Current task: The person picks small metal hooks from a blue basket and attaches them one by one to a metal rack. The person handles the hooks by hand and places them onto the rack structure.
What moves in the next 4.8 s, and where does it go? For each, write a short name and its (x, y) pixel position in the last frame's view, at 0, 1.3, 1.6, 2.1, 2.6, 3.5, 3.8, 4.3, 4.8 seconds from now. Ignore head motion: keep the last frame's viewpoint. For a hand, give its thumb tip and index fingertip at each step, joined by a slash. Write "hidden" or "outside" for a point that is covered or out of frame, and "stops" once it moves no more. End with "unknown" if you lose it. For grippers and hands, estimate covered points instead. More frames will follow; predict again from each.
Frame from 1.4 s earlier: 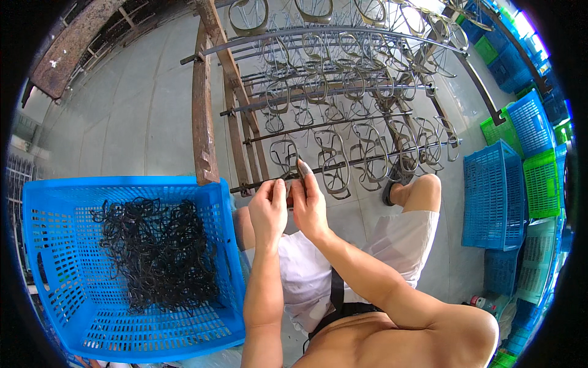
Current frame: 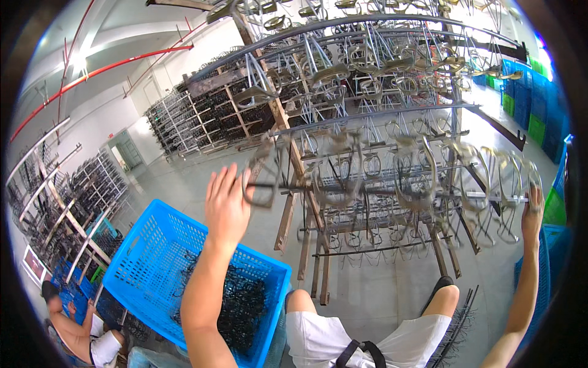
black rod loaded with eyeglass frames: (390, 193) (376, 103) stops
thin metal rod with wire prongs: (375, 249) (375, 249) (375, 249) (392, 269) (404, 271) (388, 273) (395, 274) stops
left hand: (248, 193)/(246, 177) (321, 262)/(322, 268) (309, 253)/(311, 264) (312, 260)/(312, 263) (319, 276)/(318, 280) (321, 278)/(321, 284) (236, 308)/(232, 313) (202, 319)/(191, 301) (219, 309)/(201, 298)
right hand: (533, 203)/(534, 184) (426, 231)/(421, 244) (425, 240)/(419, 245) (431, 265)/(425, 266) (457, 257)/(447, 264) (475, 245)/(471, 251) (458, 275)/(457, 272) (371, 316)/(372, 308) (349, 328)/(353, 325)

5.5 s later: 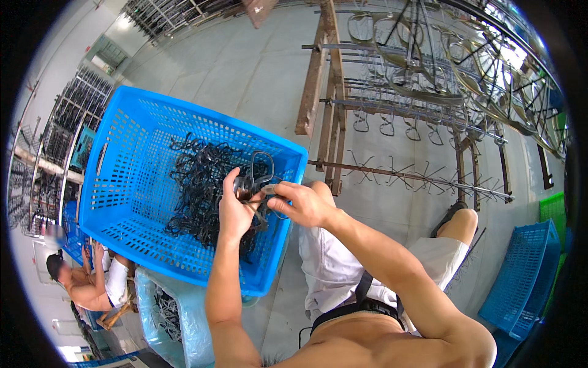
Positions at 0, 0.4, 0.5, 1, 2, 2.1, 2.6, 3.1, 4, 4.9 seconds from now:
dark eyeglass frame: (261, 191) (281, 208) (311, 210) (514, 200) (498, 189) (498, 188) (497, 189) (498, 191) stops
dark eyeglass frame: hidden hidden hidden hidden (358, 230) (354, 225) (390, 223) (396, 226) (482, 190) (476, 184)
dark eyeglass frame: hidden hidden hidden hidden (379, 233) (375, 231) (406, 232) (410, 236) (431, 215) (429, 234)
dark eyeglass frame: hidden hidden hidden hidden (342, 236) (335, 232) (370, 233) (375, 237) (401, 233) (397, 243)
left hand: (260, 197)/(239, 169) (224, 181)/(220, 173) (227, 184)/(217, 174) (229, 184)/(236, 175) (346, 212)/(355, 220) (340, 206)/(355, 217) (378, 219)/(385, 214) (385, 224)/(392, 218) (407, 224)/(411, 204) (401, 243)/(406, 230)
right hand: (272, 203)/(268, 188) (292, 199)/(293, 203) (326, 204)/(326, 208) (513, 208)/(512, 204) (501, 197)/(499, 190) (499, 196)/(498, 188) (496, 195)/(496, 187) (492, 203)/(500, 189) (490, 205)/(490, 199) (484, 192)/(483, 186)

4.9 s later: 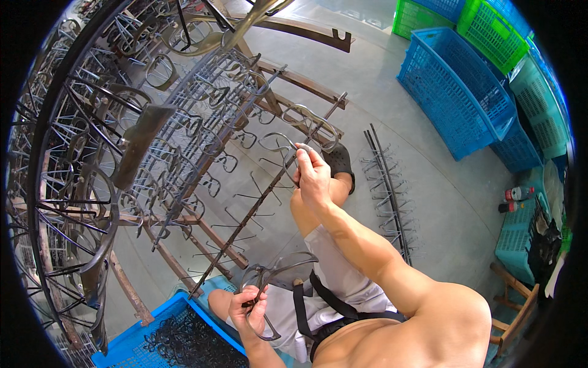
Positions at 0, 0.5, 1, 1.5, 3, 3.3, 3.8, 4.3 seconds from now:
dark eyeglass frame: (287, 155) (276, 164) (285, 158) stops
dark eyeglass frame: (283, 265) (280, 269) (272, 265) (282, 265) (264, 187) (266, 186) (258, 190) (256, 191)
dark eyeglass frame: hidden hidden hidden hidden (253, 290) (247, 284) (271, 302) (261, 295)
dark eyeglass frame: (259, 311) (254, 313) (249, 314) (239, 318) (247, 319) (248, 300) (248, 293) (233, 291)
left hand: (265, 303)/(255, 295) (259, 304)/(250, 296) (251, 303)/(241, 297) (236, 307)/(232, 300) (249, 307)/(238, 291) (262, 302)/(239, 282) (266, 302)/(246, 288) (255, 295)/(237, 287)
right hand: (299, 151)/(294, 147) (284, 167)/(283, 156) (295, 161)/(293, 148) (276, 256)/(267, 257) (278, 182)/(273, 177) (283, 182)/(276, 178) (275, 188)/(266, 182) (268, 190)/(265, 182)

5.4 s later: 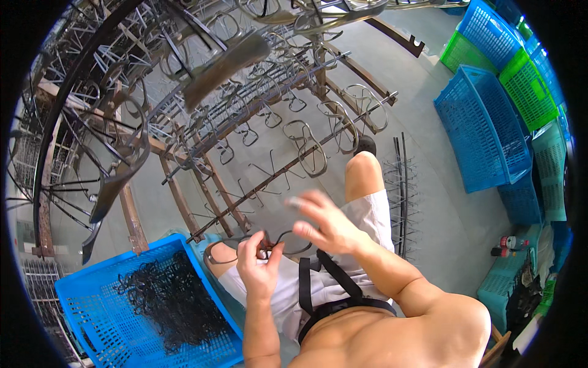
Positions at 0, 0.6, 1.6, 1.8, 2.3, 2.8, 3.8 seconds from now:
dark eyeglass frame: (283, 245) (288, 204) (331, 165) (280, 168) (277, 165) (272, 169) (263, 171)
dark eyeglass frame: (234, 250) (267, 252) (310, 171) (285, 190) (263, 253) (248, 264) (248, 263)
left hand: (279, 247)/(261, 235) (241, 254)/(258, 255) (290, 164)/(299, 165) (292, 188)/(297, 186) (257, 253)/(256, 248) (244, 267)/(246, 266) (227, 275)/(237, 270)
right hand: (302, 217)/(299, 195) (299, 201)/(289, 202) (345, 175)/(345, 164) (292, 178)/(293, 166) (287, 168)/(286, 159) (283, 169)/(280, 160) (270, 173)/(270, 158)

